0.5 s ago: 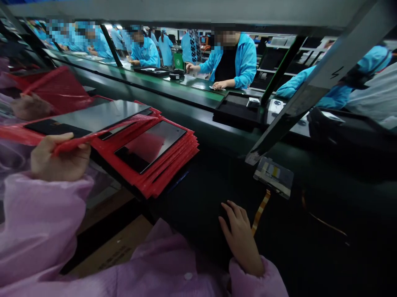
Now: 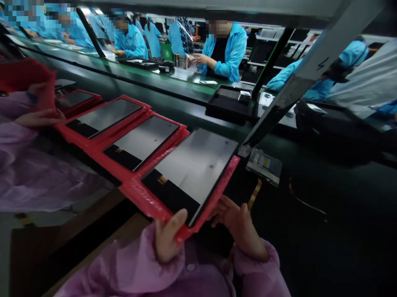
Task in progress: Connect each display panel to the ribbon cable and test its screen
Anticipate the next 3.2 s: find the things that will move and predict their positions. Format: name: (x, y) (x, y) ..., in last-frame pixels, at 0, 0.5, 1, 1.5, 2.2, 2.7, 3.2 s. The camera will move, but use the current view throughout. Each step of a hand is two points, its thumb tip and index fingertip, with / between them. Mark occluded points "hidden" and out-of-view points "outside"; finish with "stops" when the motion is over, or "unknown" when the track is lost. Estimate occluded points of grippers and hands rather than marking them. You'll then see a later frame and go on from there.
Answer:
display panel: (157, 157) (213, 186) stops
red bubble-wrap sleeve: (147, 164) (210, 194) (209, 190) stops
blue pen: (175, 175) (175, 175) (180, 171) (224, 227) (221, 227) (219, 197) (225, 199)
right hand: (243, 198)/(211, 196) (229, 193)/(230, 191) (234, 196)/(234, 189) (196, 223)/(191, 208) (197, 234)/(180, 221) (210, 197)/(204, 195) (210, 196)/(216, 202)

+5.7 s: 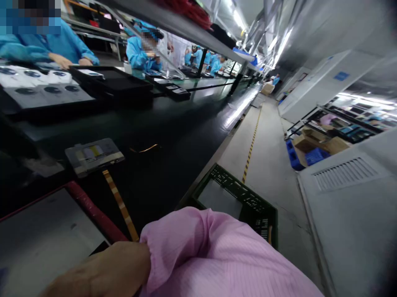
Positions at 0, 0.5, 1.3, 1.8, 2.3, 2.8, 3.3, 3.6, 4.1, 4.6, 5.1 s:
long gold ribbon cable: (121, 206) (123, 210) (111, 180) (87, 189) (112, 196) (108, 201) (109, 203) (112, 201) (104, 209) (102, 211) (99, 212)

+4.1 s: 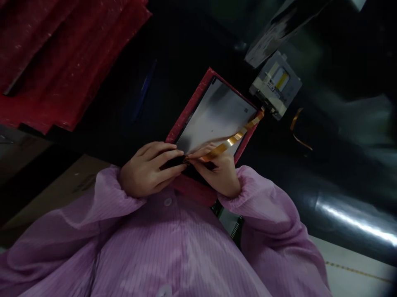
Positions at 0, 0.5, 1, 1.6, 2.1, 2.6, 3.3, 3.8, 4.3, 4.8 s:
long gold ribbon cable: (231, 141) (229, 140) (229, 139) (228, 138) (228, 138) (228, 137) (225, 138) (226, 135) (258, 121) (258, 121)
left hand: (176, 171)/(186, 167) (177, 171)/(185, 166) (178, 171)/(186, 166) (176, 170)/(184, 168) (175, 170)/(186, 167) (176, 171)/(189, 168) (177, 169)/(190, 164) (176, 169)/(189, 162) (176, 170)/(191, 162) (177, 170)/(184, 155)
right hand: (193, 158)/(186, 160) (193, 159)/(183, 161) (192, 159)/(184, 157) (194, 159)/(184, 159) (193, 160)/(184, 160) (192, 159)/(184, 159) (191, 160)/(183, 160) (191, 161)/(184, 160) (209, 174)/(202, 161) (211, 174)/(208, 164)

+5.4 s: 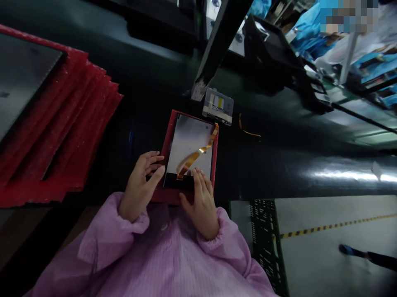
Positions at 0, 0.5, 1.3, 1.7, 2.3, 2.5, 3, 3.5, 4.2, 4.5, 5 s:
display panel: (189, 153) (226, 150) (204, 160) (204, 159) (203, 153) (202, 150) (202, 151) (202, 159) (204, 156) (210, 150) (192, 135)
left hand: (166, 168)/(160, 155) (183, 174)/(186, 159) (198, 181)/(212, 146) (203, 180)/(219, 153) (200, 179)/(214, 156) (201, 176)/(216, 156) (202, 175)/(217, 156) (203, 175)/(216, 155) (201, 180)/(214, 147) (186, 149)/(181, 111) (145, 102)/(192, 120)
right hand: (183, 191)/(192, 169) (221, 182)/(222, 168) (195, 190)/(198, 172) (228, 193)/(220, 184) (218, 108)/(209, 102) (215, 108)/(207, 103) (213, 108)/(206, 104) (213, 106)/(208, 102) (207, 123)/(201, 109) (218, 126)/(207, 118) (220, 103)/(214, 93)

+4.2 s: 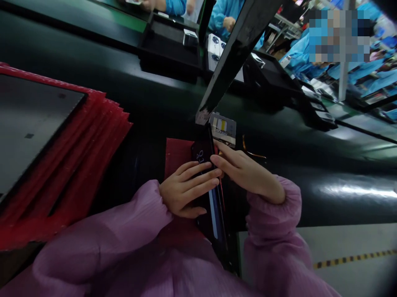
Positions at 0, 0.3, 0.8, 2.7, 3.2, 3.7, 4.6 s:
display panel: (210, 190) (216, 181) (197, 164) (190, 156) (191, 158) (194, 160) (193, 162)
left hand: (207, 215)/(219, 182) (191, 182)/(187, 145) (153, 137)/(197, 150) (154, 138)/(188, 143) (155, 139)/(201, 141) (157, 142)/(197, 144) (155, 142)/(189, 145)
right hand: (212, 155)/(205, 139) (223, 154)/(211, 146) (224, 136)/(218, 126) (221, 171)/(220, 157) (273, 279)/(244, 277) (196, 194)/(196, 158) (206, 186)/(208, 166)

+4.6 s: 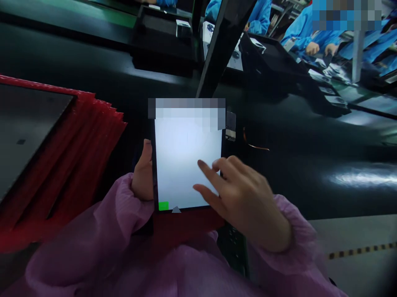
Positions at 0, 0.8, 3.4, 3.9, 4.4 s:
right hand: (199, 182)/(201, 162) (238, 214)/(239, 225) (227, 110)/(232, 111) (239, 137)/(243, 144) (241, 124)/(244, 126)

